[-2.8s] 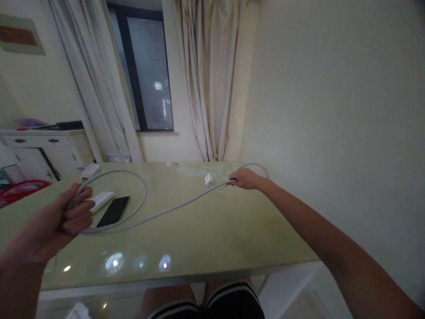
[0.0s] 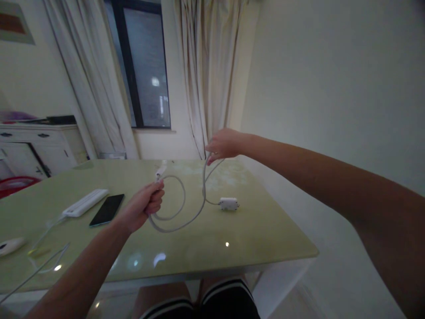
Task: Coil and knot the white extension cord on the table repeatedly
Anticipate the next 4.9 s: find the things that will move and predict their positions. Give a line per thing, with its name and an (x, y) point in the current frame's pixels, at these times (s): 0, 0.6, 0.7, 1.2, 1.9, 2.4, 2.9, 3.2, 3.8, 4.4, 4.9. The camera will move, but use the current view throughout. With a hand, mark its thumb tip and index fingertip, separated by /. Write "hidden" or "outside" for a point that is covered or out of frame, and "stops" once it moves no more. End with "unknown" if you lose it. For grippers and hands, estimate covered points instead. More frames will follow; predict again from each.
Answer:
white extension cord: (203, 200) (186, 188) (187, 183) (195, 198) (172, 213) (178, 207) (167, 216) (177, 229) (220, 213) (199, 211) (188, 198)
left hand: (166, 181)/(158, 192) (175, 191)/(167, 200) (178, 193)/(171, 203) (176, 184)/(178, 189) (155, 203)/(156, 192) (133, 187)/(127, 197) (102, 186)/(93, 195) (154, 185)/(143, 192) (206, 198)/(220, 206) (186, 184)/(189, 187) (180, 166)/(180, 177)
right hand: (206, 158)/(213, 152) (189, 143)/(188, 148) (191, 136)/(189, 141) (171, 160)/(164, 161) (186, 209)/(177, 191) (219, 214)/(213, 215) (261, 204)/(263, 203) (249, 173)/(250, 174) (187, 195)/(168, 204) (228, 247)/(210, 250) (181, 210)/(186, 189)

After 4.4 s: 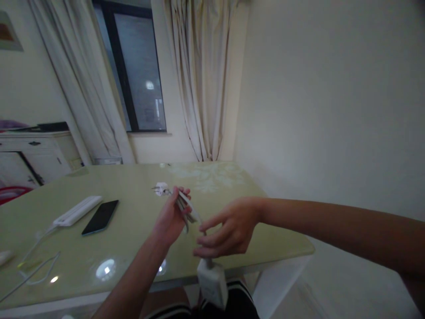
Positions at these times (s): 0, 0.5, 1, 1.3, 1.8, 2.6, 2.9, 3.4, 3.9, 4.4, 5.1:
white extension cord: (191, 214) (178, 202) (218, 193) (232, 179) (229, 178) (226, 178) (226, 178) (222, 181) (190, 203) (195, 200) (205, 197)
left hand: (179, 187)/(182, 190) (172, 169)/(171, 181) (191, 177)/(201, 187) (190, 193)/(196, 202) (192, 198)/(197, 207) (185, 200)/(179, 213) (185, 200)/(182, 208) (187, 200)/(185, 207) (169, 199)/(170, 195) (187, 213)/(195, 208) (187, 210)/(190, 211)
right hand: (221, 249)/(204, 253) (173, 214)/(179, 192) (205, 172)/(207, 181) (221, 182)/(219, 182) (216, 183)/(217, 176) (202, 199)/(207, 209) (212, 190)/(214, 187) (219, 192)/(219, 192) (194, 224)/(195, 218) (192, 224)/(192, 205) (202, 200)/(205, 203)

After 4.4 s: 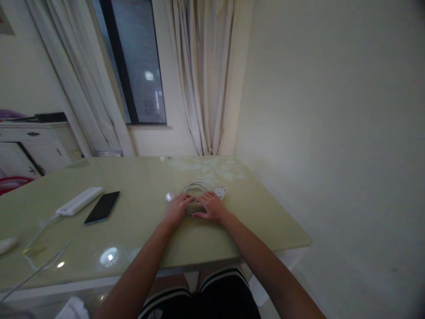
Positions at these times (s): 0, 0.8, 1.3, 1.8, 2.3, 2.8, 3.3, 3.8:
white extension cord: (196, 193) (205, 190) (203, 175) (196, 178) (199, 184) (198, 186) (197, 196) (191, 188)
left hand: (188, 205)/(196, 201) (187, 202)/(190, 204) (167, 188)/(168, 189) unknown
right hand: (192, 216)/(193, 198) (203, 192)/(206, 196) (218, 184)/(219, 191) (211, 190)/(218, 196) (219, 184)/(218, 195) (203, 197)/(204, 205) (236, 177)/(229, 181) (218, 188)/(216, 196)

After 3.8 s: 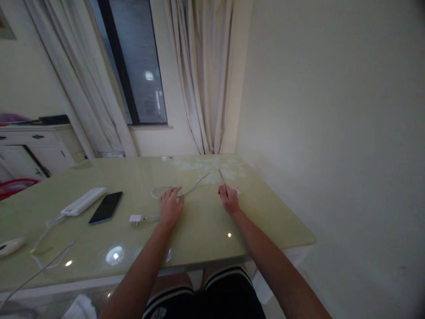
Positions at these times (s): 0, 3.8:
white extension cord: (193, 188) (182, 201)
left hand: (183, 197)/(182, 188) (136, 131)/(148, 132)
right hand: (220, 187)/(218, 195) (256, 97)/(252, 118)

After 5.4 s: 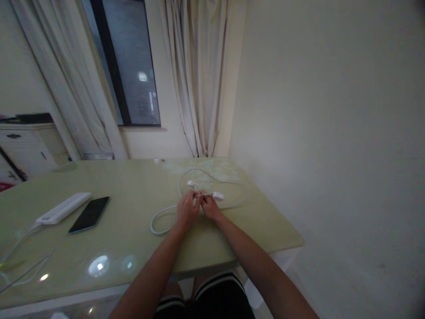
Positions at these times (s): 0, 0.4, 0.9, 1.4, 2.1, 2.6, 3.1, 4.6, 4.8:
white extension cord: (199, 193) (198, 194) (201, 197) (203, 200) (202, 201) (197, 203) (185, 200) (199, 150) (198, 166)
left hand: (201, 196)/(200, 197) (195, 193)/(195, 193) (191, 198)/(190, 196) (203, 208)/(201, 207) (199, 202)/(199, 197) (191, 196)/(189, 195) (184, 182)/(187, 192) unknown
right hand: (197, 196)/(193, 198) (196, 198)/(190, 204) (214, 184)/(203, 193) unknown

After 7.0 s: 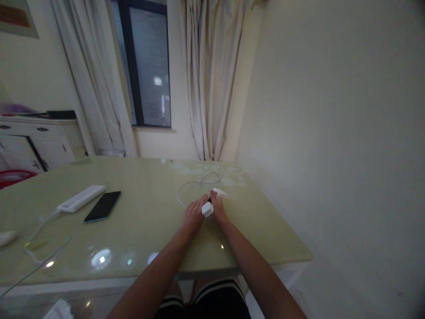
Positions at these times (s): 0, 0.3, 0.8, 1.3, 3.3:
left hand: (202, 207)/(208, 197) (197, 198)/(198, 195) (204, 201)/(205, 194) (201, 201)/(207, 197) (195, 191)/(193, 201)

